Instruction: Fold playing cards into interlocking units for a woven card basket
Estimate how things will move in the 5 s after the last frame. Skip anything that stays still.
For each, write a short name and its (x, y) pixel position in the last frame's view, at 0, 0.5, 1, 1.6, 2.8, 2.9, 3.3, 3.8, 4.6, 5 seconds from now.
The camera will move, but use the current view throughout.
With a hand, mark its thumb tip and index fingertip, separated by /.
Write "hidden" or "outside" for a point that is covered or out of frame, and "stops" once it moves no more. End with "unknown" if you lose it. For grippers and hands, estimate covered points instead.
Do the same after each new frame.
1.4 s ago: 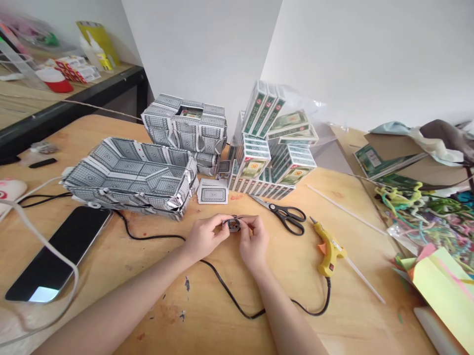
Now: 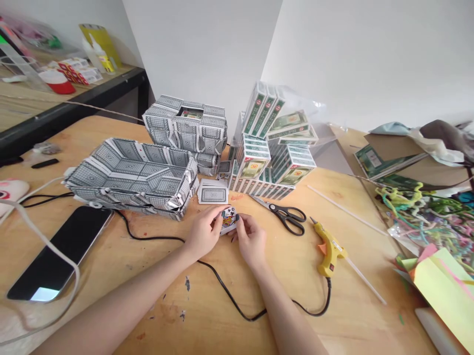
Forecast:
folded playing card unit: (229, 220) (226, 221) (231, 221) (229, 228) (227, 228) (228, 228) (234, 233) (234, 232) (227, 226) (231, 227)
left hand: (222, 215)/(231, 207) (229, 218)/(227, 204) (225, 216)/(228, 223) (228, 219)/(231, 220) (224, 217)/(226, 218) (227, 220)/(228, 219) (228, 227)/(236, 221) (226, 227)/(236, 218) (222, 217)/(228, 212) (230, 226)/(236, 211)
right hand: (238, 219)/(234, 217) (230, 225)/(232, 223) (237, 225)/(248, 206) (239, 221)/(237, 213) (236, 222)/(233, 222) (237, 221)/(235, 224) (242, 221)/(243, 226) (244, 219)/(245, 223) (237, 220)/(230, 222) (239, 216)/(231, 217)

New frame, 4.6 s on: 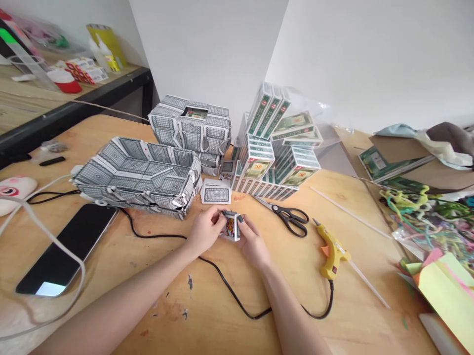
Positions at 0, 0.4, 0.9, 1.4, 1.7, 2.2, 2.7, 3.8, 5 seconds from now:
folded playing card unit: (230, 226) (234, 227) (232, 224) (229, 223) (229, 225) (232, 223) (233, 224) (239, 223) (239, 213)
left hand: (225, 217)/(231, 212) (233, 226)/(239, 211) (226, 215)/(233, 208) (222, 212)/(230, 208) (223, 217)/(233, 209) (224, 226)/(237, 205) (229, 223)/(227, 224) (231, 223)/(238, 219) (231, 216)/(235, 209)
right hand: (240, 220)/(233, 223) (242, 217)/(233, 217) (241, 218)/(229, 223) (239, 221)/(230, 220) (235, 222)/(226, 224) (240, 220)/(238, 223) (240, 222)/(237, 221) (247, 228)/(238, 217) (248, 215)/(247, 219)

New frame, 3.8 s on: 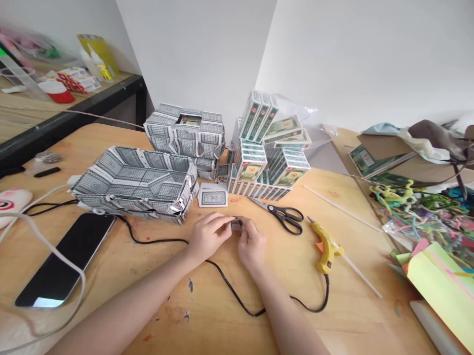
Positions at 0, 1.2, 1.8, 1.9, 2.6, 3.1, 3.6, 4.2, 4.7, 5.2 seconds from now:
folded playing card unit: (236, 225) (236, 215) (231, 227) (229, 225) (232, 223) (233, 224) (232, 223) (231, 226) (231, 226) (233, 229)
left hand: (228, 225)/(236, 220) (228, 218)/(232, 211) (229, 221)/(230, 221) (228, 218)/(228, 219) (226, 224)/(231, 219) (224, 226)/(232, 218) (222, 224)/(231, 216) (227, 221)/(232, 213) (224, 217)/(230, 210) (224, 216)/(228, 219)
right hand: (245, 229)/(236, 219) (245, 217)/(244, 220) (241, 221)/(238, 219) (239, 222)/(236, 217) (238, 226)/(233, 219) (242, 226)/(237, 220) (242, 223)/(238, 217) (240, 220)/(238, 221) (240, 217)/(226, 218) (239, 221)/(229, 220)

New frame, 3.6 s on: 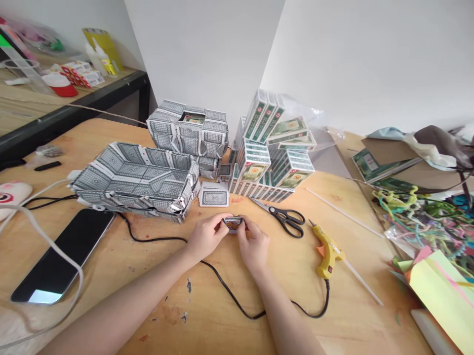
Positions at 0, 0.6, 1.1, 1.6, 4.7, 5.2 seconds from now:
right hand: (243, 224)/(239, 217) (241, 221)/(239, 222) (241, 218)/(227, 218) (240, 222)/(230, 220) unknown

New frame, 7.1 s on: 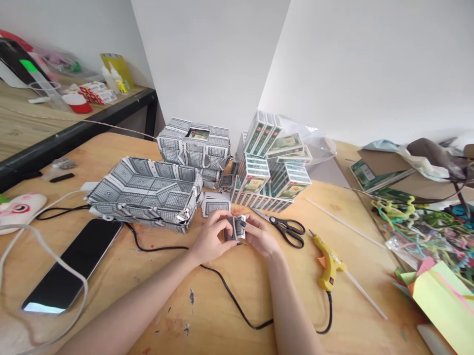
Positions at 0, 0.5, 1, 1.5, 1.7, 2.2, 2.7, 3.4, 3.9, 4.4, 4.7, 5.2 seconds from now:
folded playing card unit: (236, 228) (237, 227) (240, 222) (237, 225) (237, 225) (236, 226) (234, 225) (233, 230) (234, 230) (227, 224) (227, 224) (235, 216)
left hand: (235, 239)/(230, 237) (233, 240)/(228, 238) (236, 234)/(225, 236) (237, 233)/(228, 236) (236, 232)/(228, 235) (233, 230)/(226, 234) (232, 229)/(225, 231) (233, 237)/(225, 230) (233, 234)/(224, 232) (225, 216)/(223, 222) (222, 210)/(222, 221) (226, 227)/(230, 204)
right hand: (245, 225)/(244, 221) (241, 223)/(246, 213) (246, 216)/(249, 211) (238, 220)/(233, 211) (236, 222)/(232, 213) (238, 227)/(229, 217) (238, 229)/(228, 215) (234, 230)/(226, 217) (235, 228)/(225, 221) (230, 242)/(223, 215) (223, 235)/(222, 220) (237, 225)/(231, 216)

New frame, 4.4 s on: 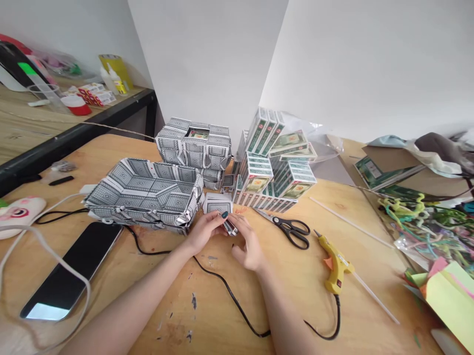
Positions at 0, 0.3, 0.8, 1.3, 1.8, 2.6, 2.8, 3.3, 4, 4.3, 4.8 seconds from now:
folded playing card unit: (230, 226) (229, 226) (238, 217) (233, 222) (233, 222) (233, 222) (232, 221) (233, 221) (232, 228) (230, 228) (231, 235)
left hand: (228, 218)/(226, 224) (224, 212)/(224, 222) (229, 228)/(232, 205) (226, 227)/(236, 209) (228, 228)/(235, 210) (227, 228)/(235, 210) (227, 228)/(235, 211) (230, 230)/(235, 207) (230, 227)/(230, 224) (231, 228)/(230, 227) (226, 227)/(226, 232)
right hand: (233, 244)/(225, 217) (226, 237)/(225, 222) (240, 227)/(233, 217) (241, 223)/(230, 221) (240, 223)/(231, 231) (233, 228)/(229, 221) (233, 229)/(228, 226) (235, 226)/(231, 222) (240, 222)/(234, 236) (239, 223)/(231, 237) (237, 227)/(230, 236)

